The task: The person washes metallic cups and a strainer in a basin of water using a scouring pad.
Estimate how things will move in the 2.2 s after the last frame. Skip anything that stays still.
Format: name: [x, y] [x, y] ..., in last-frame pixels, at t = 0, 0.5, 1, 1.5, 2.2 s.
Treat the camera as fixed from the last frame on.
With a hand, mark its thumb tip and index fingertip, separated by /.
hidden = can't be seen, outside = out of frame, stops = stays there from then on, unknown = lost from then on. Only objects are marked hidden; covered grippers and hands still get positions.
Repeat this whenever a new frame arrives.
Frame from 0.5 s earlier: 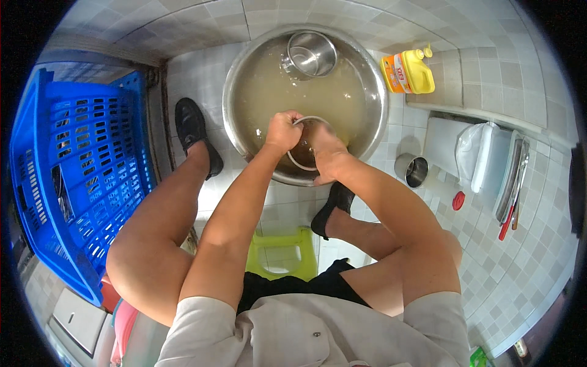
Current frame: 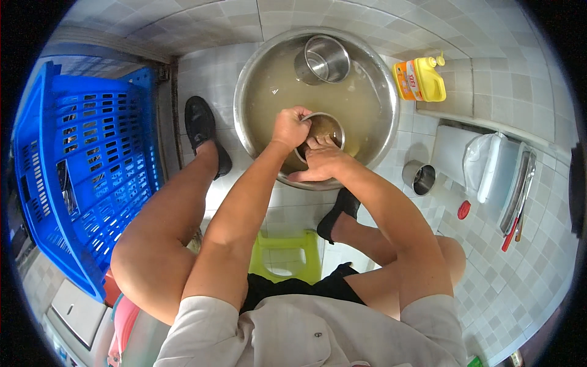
steel cup with brown-stained interior: [320, 137] [320, 140] [305, 135] [315, 139] [336, 126]
steel wool scouring pad: hidden hidden [320, 130] [333, 136] hidden
left hand: [309, 121]/[308, 117] [307, 124]/[306, 119] [293, 118]/[291, 113] [295, 123]/[294, 117] [316, 108]/[311, 103]
right hand: [292, 179]/[310, 144] [294, 179]/[315, 162] [329, 132]/[326, 130] [336, 138]/[337, 140] [353, 134]/[358, 135]

